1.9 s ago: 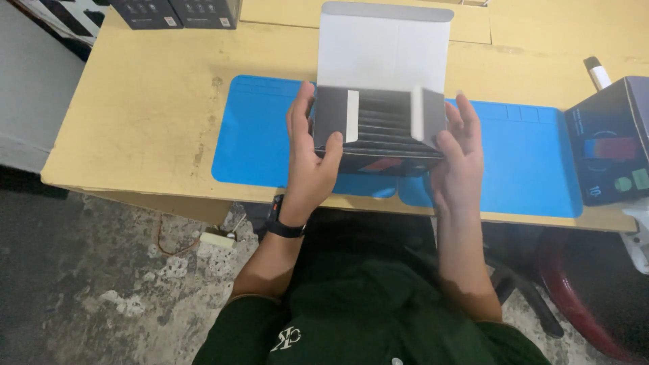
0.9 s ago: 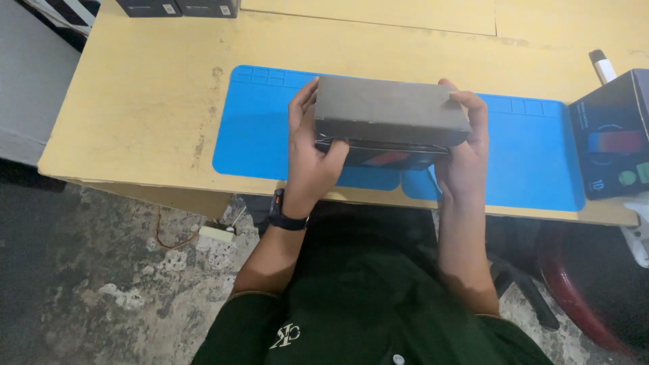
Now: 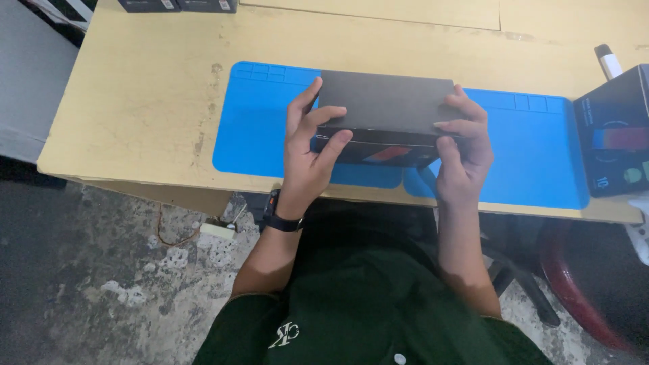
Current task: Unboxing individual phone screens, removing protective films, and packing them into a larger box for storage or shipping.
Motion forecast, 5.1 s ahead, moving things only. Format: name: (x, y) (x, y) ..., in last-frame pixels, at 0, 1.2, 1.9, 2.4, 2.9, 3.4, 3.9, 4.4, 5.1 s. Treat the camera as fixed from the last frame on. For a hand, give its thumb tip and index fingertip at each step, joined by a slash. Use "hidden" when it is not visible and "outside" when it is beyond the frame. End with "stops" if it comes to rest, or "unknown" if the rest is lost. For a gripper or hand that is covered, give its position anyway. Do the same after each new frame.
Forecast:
black screen carton: (383, 117) (392, 134) outside outside outside stops
left hand: (347, 132)/(346, 111) (309, 145)/(319, 107) (360, 171)/(361, 159) (358, 171)/(360, 160) (370, 175)/(373, 164) (326, 142)/(337, 128) (235, 44)/(234, 14) (215, 15)/outside (292, 2)/outside
right hand: (444, 130)/(440, 130) (405, 198)/(476, 118) outside outside outside (422, 98)/(416, 73) outside outside outside

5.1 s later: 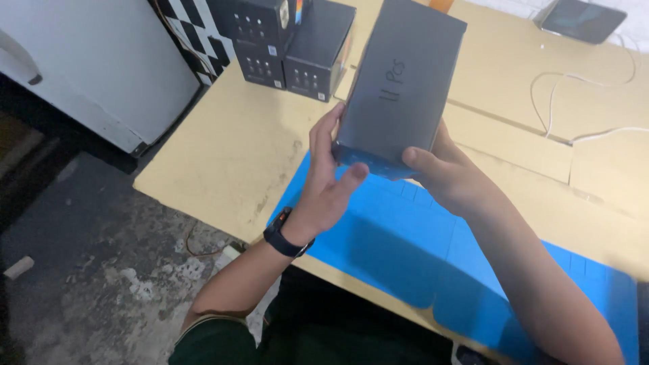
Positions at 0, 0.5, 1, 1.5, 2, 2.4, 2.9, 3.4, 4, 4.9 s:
black screen carton marked 11 Pcs: (400, 89) (434, 202) (441, 260) (417, 269) (437, 271) (436, 273) (437, 277) (431, 276) (434, 276) (437, 280)
left hand: (364, 168)/(339, 103) (350, 183)/(383, 180) (379, 239)/(375, 202) (363, 264)/(349, 229) (385, 288)/(380, 261) (402, 296)/(374, 227) (398, 294)/(369, 227) (400, 309)/(411, 289) (395, 310)/(411, 301) (392, 301)/(411, 296)
right hand: (395, 145)/(400, 78) (471, 284)/(571, 220) (432, 319)/(554, 268) (422, 324)/(507, 269) (455, 310)/(493, 259) (458, 307)/(505, 259) (467, 312)/(530, 280) (443, 312)/(433, 261) (431, 296)/(441, 235) (440, 261)/(441, 246)

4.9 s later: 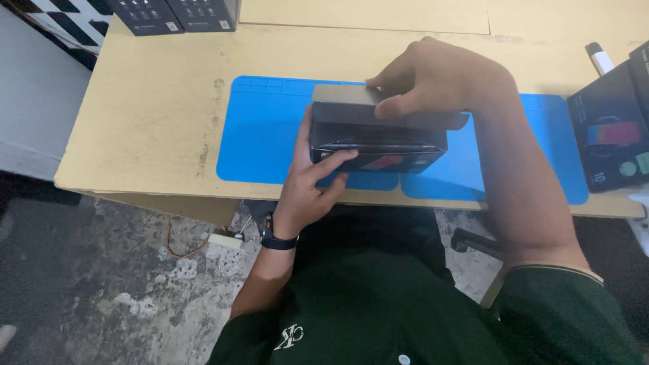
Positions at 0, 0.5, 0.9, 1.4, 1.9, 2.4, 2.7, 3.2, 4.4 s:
black screen carton marked 11 Pcs: (380, 132) (380, 132) (381, 122) (381, 124) (382, 121) (377, 118) (379, 120) (376, 119) (379, 126)
left hand: (344, 169)/(358, 154) (352, 146)/(342, 115) (358, 134)/(344, 83) (364, 140)/(347, 81) (367, 164)/(363, 141) (309, 152)/(298, 140) (356, 177)/(303, 125) (318, 173)/(285, 147) (371, 193)/(376, 154)
right hand: (377, 108)/(380, 102) (496, 101)/(493, 60) (428, 151)/(421, 90) (411, 157)/(411, 101) (405, 177)/(398, 148) (456, 144)/(462, 122) (394, 190)/(442, 129) (442, 172)/(482, 113) (364, 126)/(379, 98)

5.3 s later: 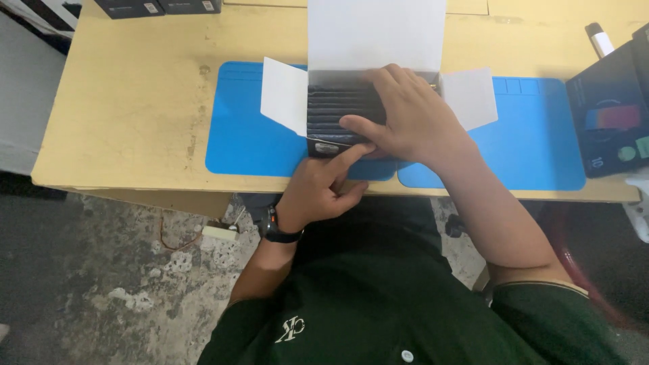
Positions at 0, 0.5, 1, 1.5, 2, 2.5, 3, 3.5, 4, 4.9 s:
black screen carton marked 11 Pcs: (373, 114) (378, 116) (378, 111) (363, 84) (252, 85) (310, 97) (222, 76) (106, 86) (91, 93) (90, 82)
stack of black sleeved screens: (365, 112) (367, 112) (359, 110) (389, 94) (426, 75) (351, 110) (294, 137) (147, 98) (153, 103) (157, 105)
left hand: (364, 185)/(371, 152) (364, 189)/(375, 156) (361, 183)/(374, 148) (339, 168)/(284, 96) (233, 134)/(192, 80) (239, 107)/(275, 100) (137, 110)/(171, 94) (47, 117)/(78, 106) (5, 127)/(68, 109) (20, 174)/(12, 153)
right hand: (345, 118)/(359, 80) (375, 151)/(361, 71) (358, 145)/(373, 101) (365, 96)/(363, 59) (424, 74)/(410, 52) (400, 69)/(384, 80) (261, 54)/(282, 65) (128, 62)/(181, 85) (128, 72)/(194, 83) (158, 123)/(202, 101)

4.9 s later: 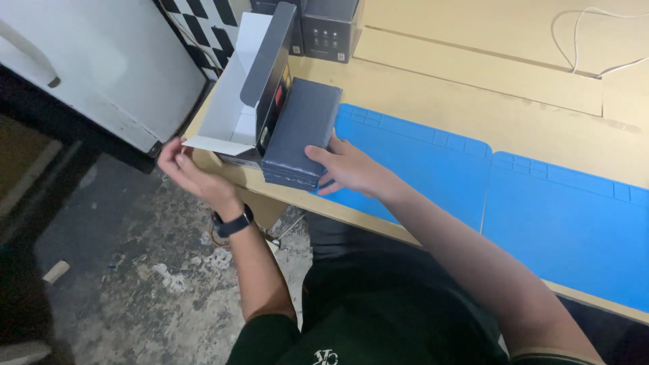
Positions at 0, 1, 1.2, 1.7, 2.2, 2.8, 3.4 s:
single black sleeved screen: (303, 124) (492, 192) (481, 205) (470, 214) (471, 214) (480, 214) (478, 218)
left hand: (176, 158)/(175, 140) (466, 231)/(474, 182) (441, 230)/(463, 183) (425, 226)/(461, 187) (425, 225)/(463, 193) (450, 247)/(448, 223) (447, 248)/(434, 234)
right hand: (301, 149)/(327, 137) (487, 223)/(482, 209) (570, 225)/(560, 215) (532, 232)/(543, 227) (518, 230)/(532, 220) (536, 229)/(540, 216) (533, 231)/(537, 225)

